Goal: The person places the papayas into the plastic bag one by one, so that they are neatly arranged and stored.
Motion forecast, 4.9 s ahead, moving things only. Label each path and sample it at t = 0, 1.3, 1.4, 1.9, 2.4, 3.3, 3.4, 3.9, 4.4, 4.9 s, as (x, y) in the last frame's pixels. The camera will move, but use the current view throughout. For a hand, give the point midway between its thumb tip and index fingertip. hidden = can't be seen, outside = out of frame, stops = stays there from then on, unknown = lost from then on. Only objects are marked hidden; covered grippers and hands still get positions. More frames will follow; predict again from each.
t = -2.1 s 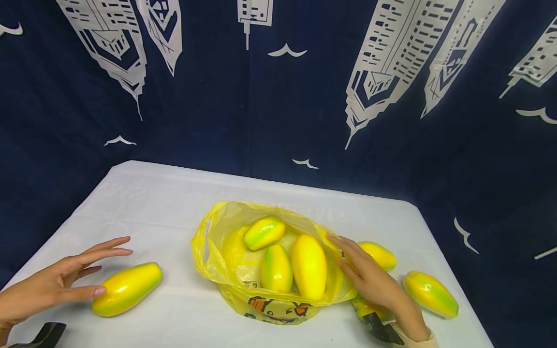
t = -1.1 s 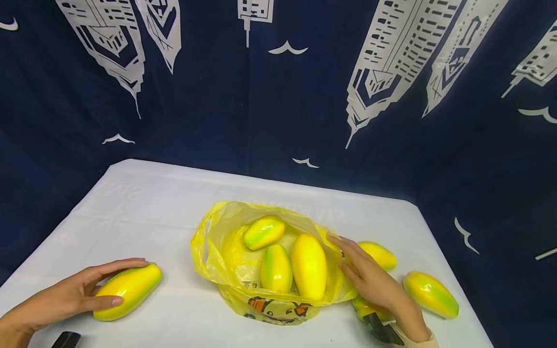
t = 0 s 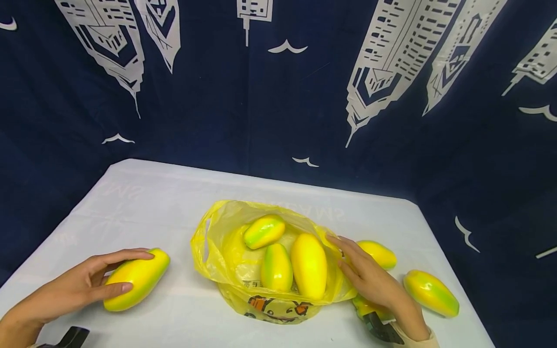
yellow-green papaya: (137, 279) (233, 245) (237, 243) (250, 253) (250, 263) stops
left hand: (149, 269) (245, 235) (251, 234) (267, 246) (269, 257) (265, 253) (263, 249) (212, 204) (220, 219) (227, 227)
right hand: (338, 249) (339, 249) (339, 249) (338, 249) (338, 250) (340, 249) (340, 249) (340, 248) (342, 246) (370, 242)

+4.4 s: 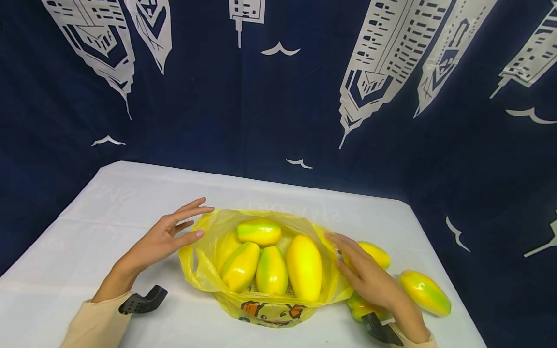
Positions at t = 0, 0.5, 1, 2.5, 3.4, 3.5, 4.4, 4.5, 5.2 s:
yellow-green papaya: (425, 293) (425, 293) (425, 293) (418, 289) (414, 272) (413, 270) (381, 245) (371, 242) (318, 231)
left hand: (213, 222) (220, 230) stops
right hand: (336, 247) (364, 243) (405, 257) (419, 285) (414, 268) (413, 265) (381, 246) (371, 244) (318, 236)

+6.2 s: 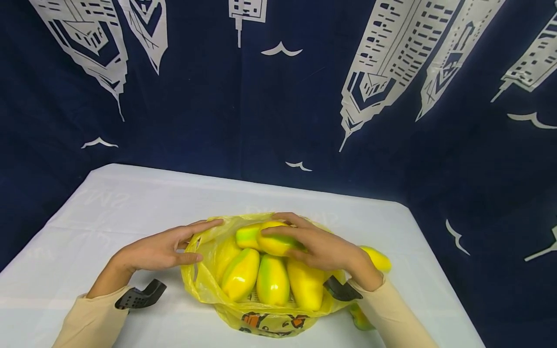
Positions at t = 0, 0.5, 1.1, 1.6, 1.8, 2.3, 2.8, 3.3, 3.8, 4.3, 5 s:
yellow-green papaya: (375, 259) (375, 259) (375, 259) (375, 259) (375, 259) (375, 259) (375, 259) (375, 259) (375, 262) (376, 262) (374, 247)
right hand: (283, 243) (278, 246) (281, 248) (309, 234) (324, 229) (368, 229) (380, 244) (381, 253) (377, 256) (378, 254) (384, 241)

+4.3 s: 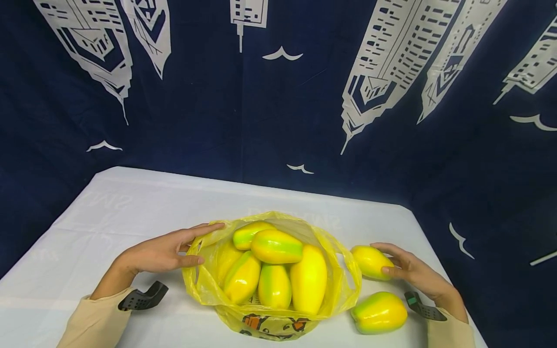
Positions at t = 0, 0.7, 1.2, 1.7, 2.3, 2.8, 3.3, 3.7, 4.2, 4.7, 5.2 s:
yellow-green papaya: (372, 263) (375, 250) (375, 239) (353, 238) (299, 237) (262, 243) (253, 251) (235, 246) (224, 245) stops
right hand: (380, 257) (386, 244) (385, 235) (366, 235) (310, 236) (271, 243) (263, 250) (245, 246) (234, 242) (235, 245) (250, 234)

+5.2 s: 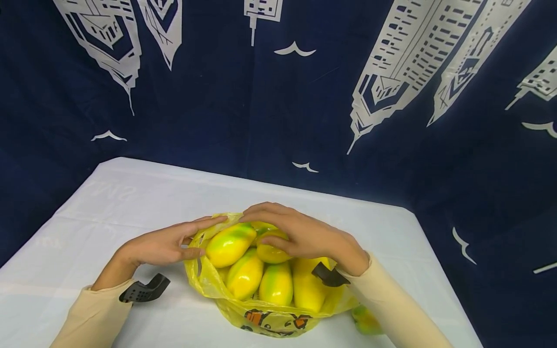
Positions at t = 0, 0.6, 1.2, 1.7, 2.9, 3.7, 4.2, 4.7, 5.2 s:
yellow-green papaya: (366, 322) (366, 322) (366, 322) (366, 322) (385, 318) (395, 315) (402, 307) (369, 276) (306, 275)
right hand: (257, 232) (306, 224) (352, 236) (384, 252) (394, 308) (403, 304) (410, 296) (375, 271) (315, 273)

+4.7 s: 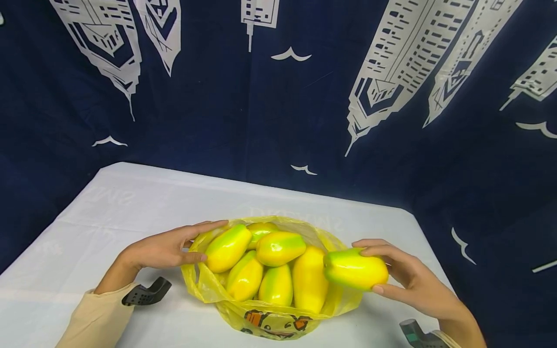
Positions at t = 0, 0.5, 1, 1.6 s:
yellow-green papaya: (356, 269) (299, 271) (283, 275) (286, 273)
right hand: (373, 271) (313, 273) (292, 277) (295, 267)

